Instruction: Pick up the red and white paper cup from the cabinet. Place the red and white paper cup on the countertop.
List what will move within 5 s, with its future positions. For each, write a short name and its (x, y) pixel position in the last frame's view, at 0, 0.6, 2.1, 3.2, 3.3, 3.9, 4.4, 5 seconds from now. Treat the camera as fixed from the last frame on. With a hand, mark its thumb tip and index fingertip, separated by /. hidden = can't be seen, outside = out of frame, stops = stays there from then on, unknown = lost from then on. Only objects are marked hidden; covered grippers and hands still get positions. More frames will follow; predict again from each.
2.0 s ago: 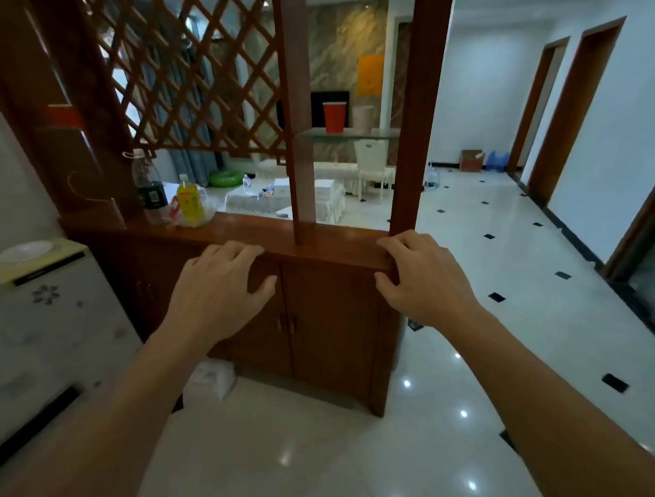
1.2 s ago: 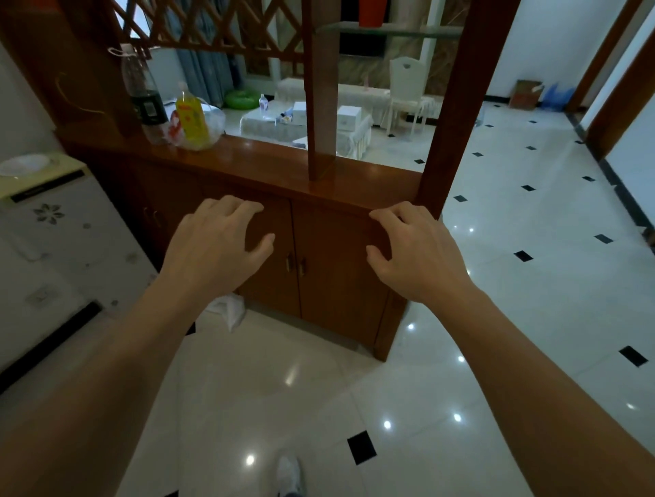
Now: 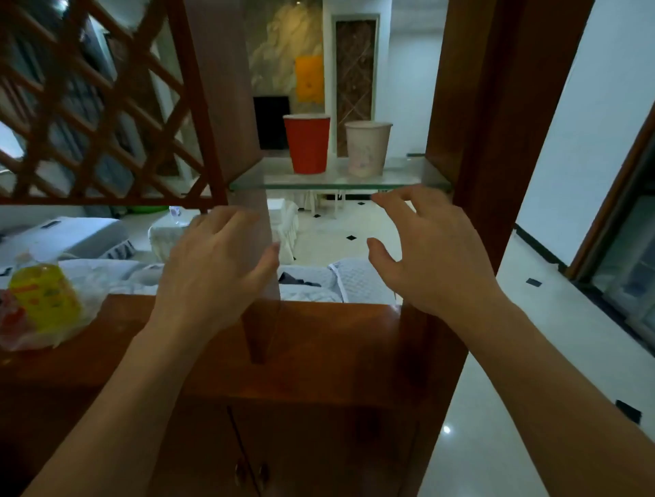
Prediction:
red paper cup: (307, 143) (307, 143) (161, 165) hidden hidden hidden hidden hidden
white paper cup: (367, 148) (367, 148) (291, 139) hidden hidden hidden hidden hidden
left hand: (278, 245)/(259, 216) (310, 142)/(271, 108) (185, 160)/(147, 127) unknown
right hand: (370, 239)/(378, 199) (363, 146)/(401, 118) (273, 139)/(292, 113) unknown

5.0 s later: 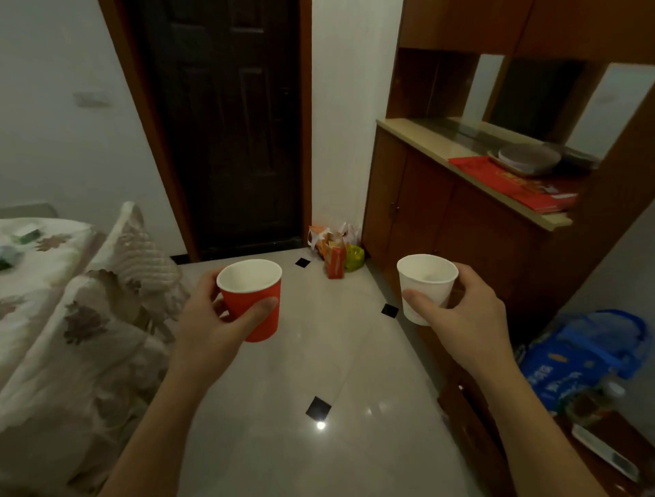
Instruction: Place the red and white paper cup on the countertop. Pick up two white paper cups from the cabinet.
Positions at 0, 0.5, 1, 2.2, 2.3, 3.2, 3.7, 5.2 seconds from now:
red paper cup: (252, 298) (265, 195) (297, 147) (329, 108) (340, 108) (428, 110) (448, 118) (446, 120)
white paper cup: (426, 288) (373, 203) (365, 156) (381, 129) (391, 130) (470, 149) (481, 152) (485, 155)
left hand: (270, 306)/(237, 266) (277, 200)/(258, 181) (305, 150)/(290, 139) (333, 113)/(331, 107) (344, 114)/(342, 106) (429, 118)/(435, 116) (448, 128)/(454, 124) (428, 135)/(439, 134)
right hand: (407, 293)/(432, 260) (355, 194)/(376, 179) (353, 146)/(367, 139) (366, 116)/(380, 112) (376, 116)/(389, 113) (454, 131)/(467, 129) (463, 134)/(479, 135) (439, 144)/(453, 145)

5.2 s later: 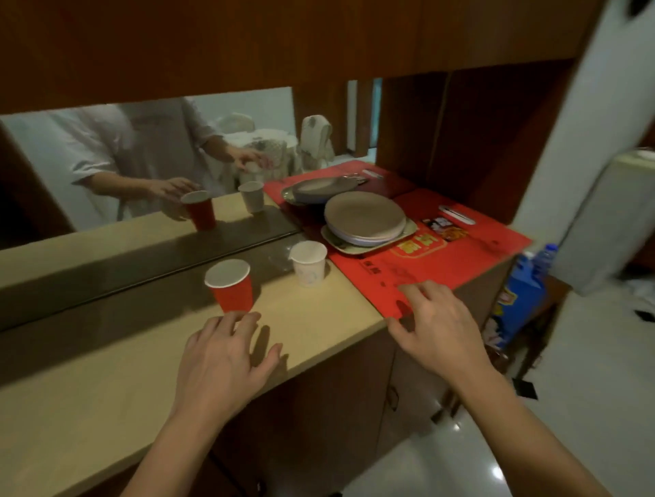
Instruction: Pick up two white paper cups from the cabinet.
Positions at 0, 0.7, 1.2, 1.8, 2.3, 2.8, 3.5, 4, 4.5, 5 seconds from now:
left hand: (278, 347)/(256, 321) outside/(535, 436) outside outside outside outside outside outside outside outside
right hand: (391, 321)/(402, 292) outside outside outside outside outside outside outside outside outside

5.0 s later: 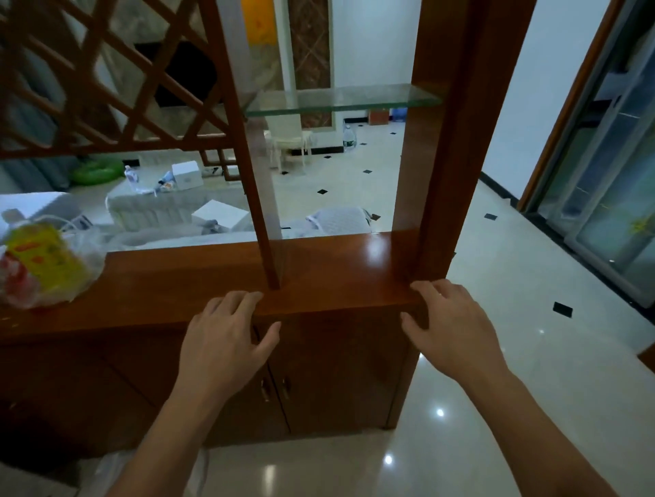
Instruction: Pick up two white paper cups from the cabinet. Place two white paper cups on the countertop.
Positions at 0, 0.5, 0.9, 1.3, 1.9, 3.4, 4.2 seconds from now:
white paper cup: hidden hidden outside outside outside outside (172, 85)
white paper cup: hidden hidden outside outside outside outside (264, 70)
left hand: (281, 324)/(261, 294) (270, 206)/(249, 185) (233, 22)/outside outside outside outside (190, 84)/(160, 54)
right hand: (402, 313)/(413, 285) (389, 199)/(400, 171) (399, 23)/outside outside outside outside (257, 78)/(259, 42)

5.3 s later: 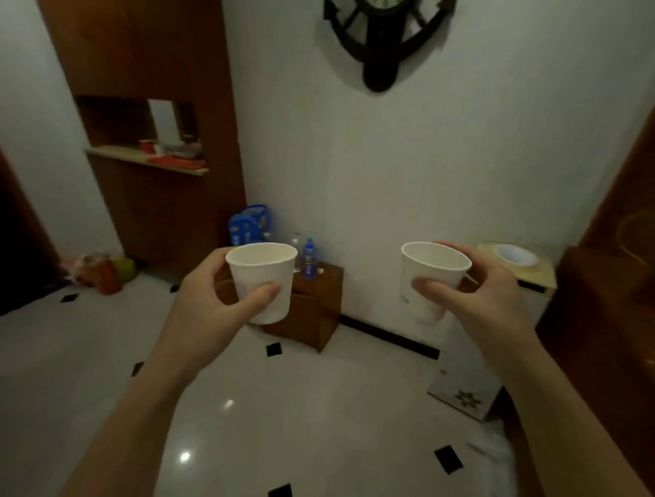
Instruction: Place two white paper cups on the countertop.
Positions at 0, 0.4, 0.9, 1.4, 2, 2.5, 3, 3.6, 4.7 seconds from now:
white paper cup: (263, 281) (52, 252) outside (14, 190) outside outside outside (12, 142) (79, 129)
white paper cup: (432, 280) (229, 237) (139, 225) (119, 188) (70, 176) (52, 164) (62, 151) (65, 146) (115, 138)
left hand: (278, 290)/(262, 253) (69, 261)/(60, 232) (7, 248)/outside (25, 197)/(6, 188) outside outside (6, 152)/outside (18, 146)/(10, 143) (84, 134)/(85, 132)
right hand: (416, 288)/(430, 248) (203, 240)/(223, 212) (118, 223)/(135, 204) (106, 183)/(116, 172) (59, 172)/(67, 165) (40, 160)/(50, 154) (53, 147)/(60, 143) (56, 143)/(63, 140) (107, 136)/(118, 133)

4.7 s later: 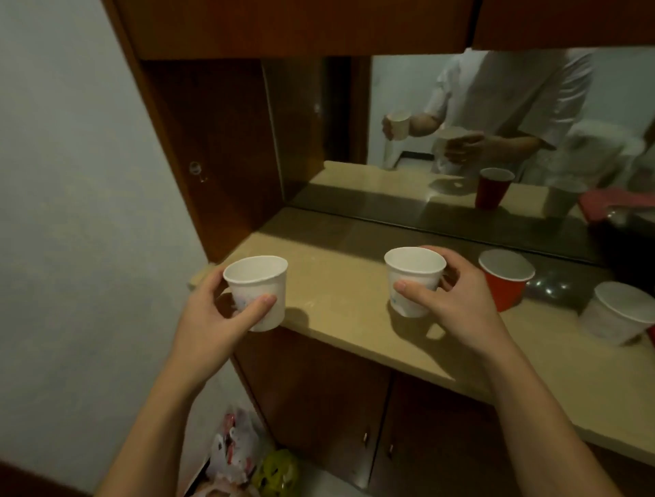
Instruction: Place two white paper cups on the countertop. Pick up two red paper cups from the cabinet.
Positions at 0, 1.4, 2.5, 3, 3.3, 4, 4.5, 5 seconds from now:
white paper cup: (258, 291) (343, 231) (345, 239) hidden hidden hidden hidden hidden
white paper cup: (413, 280) (414, 253) (413, 257) (413, 257) hidden hidden hidden hidden
left hand: (274, 300)/(252, 264) (353, 259)/(341, 236) (367, 312)/(364, 282) (640, 482)/(631, 419) outside unknown
right hand: (399, 288)/(415, 247) (395, 267)/(417, 247) (447, 341)/(473, 320) outside unknown

